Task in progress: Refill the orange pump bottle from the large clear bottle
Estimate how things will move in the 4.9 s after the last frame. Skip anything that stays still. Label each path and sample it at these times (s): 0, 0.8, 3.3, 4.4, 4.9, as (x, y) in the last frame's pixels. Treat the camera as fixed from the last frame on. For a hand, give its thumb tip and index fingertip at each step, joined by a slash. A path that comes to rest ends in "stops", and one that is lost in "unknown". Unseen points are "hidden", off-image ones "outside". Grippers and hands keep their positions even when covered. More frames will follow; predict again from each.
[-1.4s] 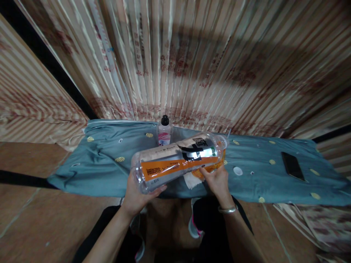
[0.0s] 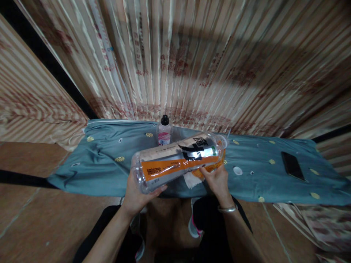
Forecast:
left hand: (166, 182)/(152, 169) (166, 182)/(151, 168) (172, 185)/(152, 159) (165, 183)/(149, 160) (169, 184)/(151, 163)

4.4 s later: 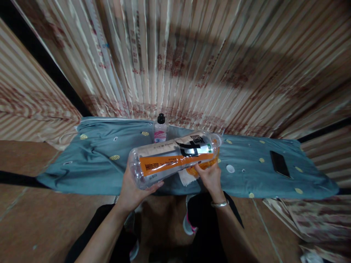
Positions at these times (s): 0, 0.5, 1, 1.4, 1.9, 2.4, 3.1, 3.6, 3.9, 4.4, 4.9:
large clear bottle with orange label: (173, 159) (174, 158) (176, 158) (176, 156) (177, 151) stops
orange pump bottle: (206, 164) (207, 163) (207, 163) (205, 160) (204, 155) (203, 154) (204, 153) stops
left hand: (161, 181)/(145, 158) (164, 181)/(147, 161) (165, 181)/(147, 156) (164, 180)/(148, 154) (164, 175)/(149, 152) (165, 177)/(150, 150) (164, 176)/(150, 150) (166, 174)/(150, 146) stops

